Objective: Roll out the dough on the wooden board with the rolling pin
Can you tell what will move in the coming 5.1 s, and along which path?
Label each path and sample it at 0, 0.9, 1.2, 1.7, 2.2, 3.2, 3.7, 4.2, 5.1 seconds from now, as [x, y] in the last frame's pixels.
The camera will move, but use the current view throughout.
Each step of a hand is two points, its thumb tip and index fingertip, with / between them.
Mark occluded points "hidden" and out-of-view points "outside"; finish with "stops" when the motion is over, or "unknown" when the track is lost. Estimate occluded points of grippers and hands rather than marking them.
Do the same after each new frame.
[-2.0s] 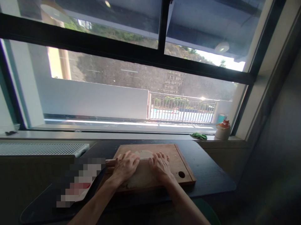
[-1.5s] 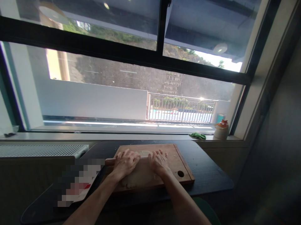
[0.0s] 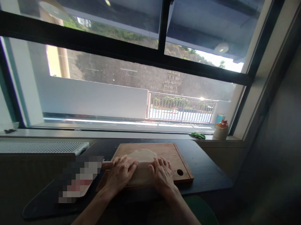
wooden rolling pin: [142, 165] [142, 164] [142, 160] [140, 164] [140, 161] [140, 163] [141, 159] [139, 166] [139, 165]
left hand: [137, 163]/[137, 160] [137, 164]/[138, 157] [139, 154]/[138, 154] [135, 162]/[137, 158] [137, 156]/[136, 158] [135, 162]/[134, 159] [137, 152]/[134, 156] [133, 166]/[132, 161] [134, 163]/[133, 161]
right hand: [152, 165]/[153, 158] [151, 161]/[153, 159] [151, 152]/[153, 157] [149, 164]/[152, 156] [150, 157]/[151, 156] [149, 161]/[150, 158] [150, 151]/[151, 155] [150, 167]/[151, 159] [149, 165]/[151, 158]

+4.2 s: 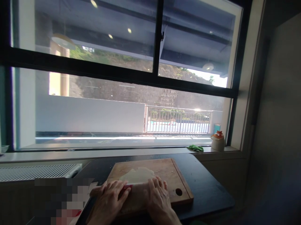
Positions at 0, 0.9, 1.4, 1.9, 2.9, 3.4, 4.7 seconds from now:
wooden rolling pin: [136, 188] [136, 186] [136, 185] [136, 182] [137, 178] [135, 188] [136, 178]
left hand: [129, 188]/[128, 182] [130, 184]/[129, 183] [131, 179]/[129, 183] [131, 175]/[129, 178] [132, 172]/[131, 174] [128, 187]/[128, 181] [133, 170]/[130, 176]
right hand: [147, 189]/[148, 178] [146, 185]/[148, 177] [147, 180]/[147, 179] [146, 176]/[148, 176] [147, 169]/[149, 175] [146, 187]/[147, 181] [145, 167]/[146, 173]

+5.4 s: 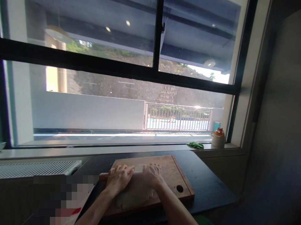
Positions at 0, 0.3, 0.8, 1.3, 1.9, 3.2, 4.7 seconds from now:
wooden rolling pin: [136, 176] [135, 179] [135, 180] [134, 182] [137, 177] [133, 184] [134, 180]
left hand: [134, 169]/[132, 172] [132, 173]/[130, 177] [131, 174]/[130, 176] [129, 180]/[128, 180] [132, 171]/[132, 173] [127, 182]/[127, 180] [130, 175]/[129, 175]
right hand: [145, 167]/[146, 172] [144, 173]/[145, 177] [144, 172]/[145, 177] [143, 177]/[145, 181] [146, 170]/[147, 173] [141, 180]/[143, 181] [143, 171]/[144, 175]

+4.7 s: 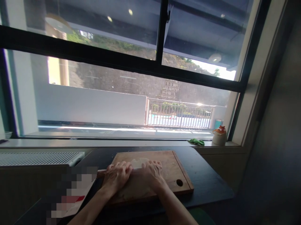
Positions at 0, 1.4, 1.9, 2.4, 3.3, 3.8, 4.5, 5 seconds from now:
left hand: [131, 167]/[130, 167] [132, 162]/[130, 167] [131, 168]/[130, 171] [132, 160]/[131, 165] [133, 160]/[131, 164] [131, 168]/[130, 167] [132, 162]/[131, 164] [132, 162]/[131, 164]

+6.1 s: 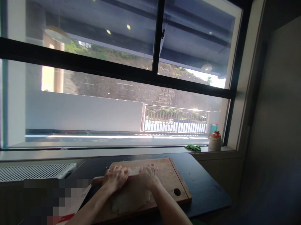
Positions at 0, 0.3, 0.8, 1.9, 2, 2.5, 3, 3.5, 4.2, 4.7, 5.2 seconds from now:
right hand: [142, 167]/[143, 172] [143, 166]/[144, 171] [143, 170]/[143, 175] [144, 167]/[144, 171] [144, 165]/[144, 170] [144, 169]/[143, 174] [144, 165]/[144, 169] [144, 168]/[144, 173] [144, 162]/[145, 166] [144, 169]/[144, 174] [145, 161]/[146, 166]

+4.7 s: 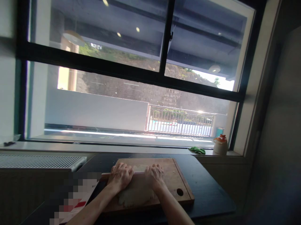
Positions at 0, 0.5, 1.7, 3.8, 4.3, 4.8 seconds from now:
wooden rolling pin: [138, 176] [139, 171] [137, 172] [160, 191] [162, 188] [162, 188]
left hand: [133, 168]/[131, 172] [133, 161]/[132, 165] [134, 164]/[131, 169] [149, 173]/[150, 170] [155, 171]/[156, 169] [167, 163]/[164, 161]
right hand: [149, 167]/[148, 171] [149, 160]/[150, 164] [148, 162]/[150, 166] [175, 205]/[172, 195] [175, 207]/[174, 195] unknown

